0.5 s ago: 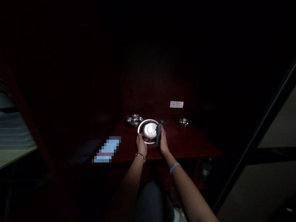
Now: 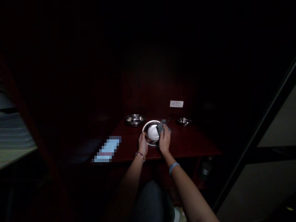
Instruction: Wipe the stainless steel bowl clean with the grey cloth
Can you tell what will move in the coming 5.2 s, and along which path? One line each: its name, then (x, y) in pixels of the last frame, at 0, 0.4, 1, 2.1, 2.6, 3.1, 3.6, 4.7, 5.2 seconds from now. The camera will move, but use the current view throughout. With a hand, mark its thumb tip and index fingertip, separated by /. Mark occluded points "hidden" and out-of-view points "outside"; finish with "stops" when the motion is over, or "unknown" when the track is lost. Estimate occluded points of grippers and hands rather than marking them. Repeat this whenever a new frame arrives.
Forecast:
stainless steel bowl: (153, 133) (153, 133) (151, 132) (147, 131) (152, 132) (154, 132) (153, 131) (153, 133) (144, 130)
grey cloth: (161, 129) (161, 129) (151, 131) (152, 129) (160, 129) (162, 129) (153, 130) (160, 129) (151, 136)
right hand: (163, 132)/(163, 125) (159, 133)/(160, 124) (148, 140)/(145, 130) (151, 137)/(151, 127) (160, 133)/(163, 126) (163, 133)/(165, 126) (151, 138)/(149, 129) (162, 133)/(163, 125) (156, 135)/(154, 129)

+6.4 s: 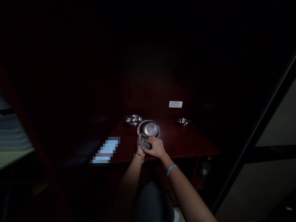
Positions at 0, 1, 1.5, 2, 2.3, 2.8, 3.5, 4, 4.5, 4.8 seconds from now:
stainless steel bowl: (149, 131) (150, 132) (147, 132) (152, 132) (152, 133) (152, 132) (153, 134) stops
grey cloth: (146, 143) (163, 135) (168, 135) (161, 132) (161, 129) (153, 130) (160, 129) (160, 129) (163, 130) (166, 129)
right hand: (142, 148)/(143, 142) (170, 132)/(166, 131) (177, 135)/(174, 134) (164, 132)/(163, 126) (160, 133)/(160, 125) (150, 139)/(147, 130) (158, 135)/(158, 125) (162, 133)/(162, 126) (165, 133)/(167, 127) (167, 132)/(166, 129)

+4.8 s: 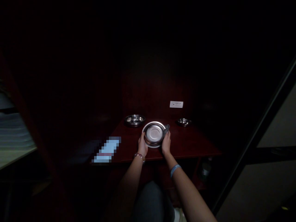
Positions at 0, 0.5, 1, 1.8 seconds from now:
grey cloth: (166, 129) (167, 133) (168, 132) (160, 134)
right hand: (167, 132)/(167, 129) (169, 132)/(163, 132) (171, 132)/(166, 130) (161, 133)/(159, 135)

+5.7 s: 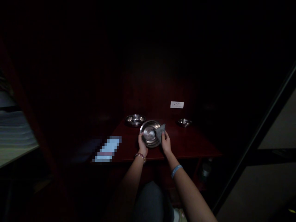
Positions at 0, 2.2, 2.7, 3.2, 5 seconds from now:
stainless steel bowl: (151, 134) (155, 133) (158, 130) (156, 129) (154, 130)
grey cloth: (160, 132) (162, 137) (162, 137) (160, 139) (159, 140)
left hand: (143, 132)/(146, 132) (145, 131)/(149, 129) (157, 138)/(157, 135) (151, 134)/(149, 130) (145, 133)/(139, 131)
right hand: (163, 132)/(162, 130) (163, 133)/(162, 133) (165, 133)/(163, 133) (162, 134)/(160, 135) (161, 134)/(159, 136)

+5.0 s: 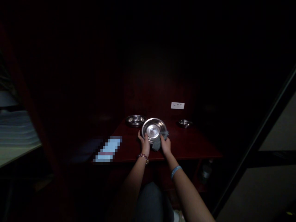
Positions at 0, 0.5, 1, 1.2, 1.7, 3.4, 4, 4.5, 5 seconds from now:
left hand: (146, 134)/(140, 131) (155, 136)/(151, 131) (148, 134)/(146, 131) (149, 134)/(145, 131) (156, 137)/(152, 131) (151, 136)/(149, 132) (148, 134)/(149, 132) (154, 136)/(148, 130) (153, 136)/(148, 131)

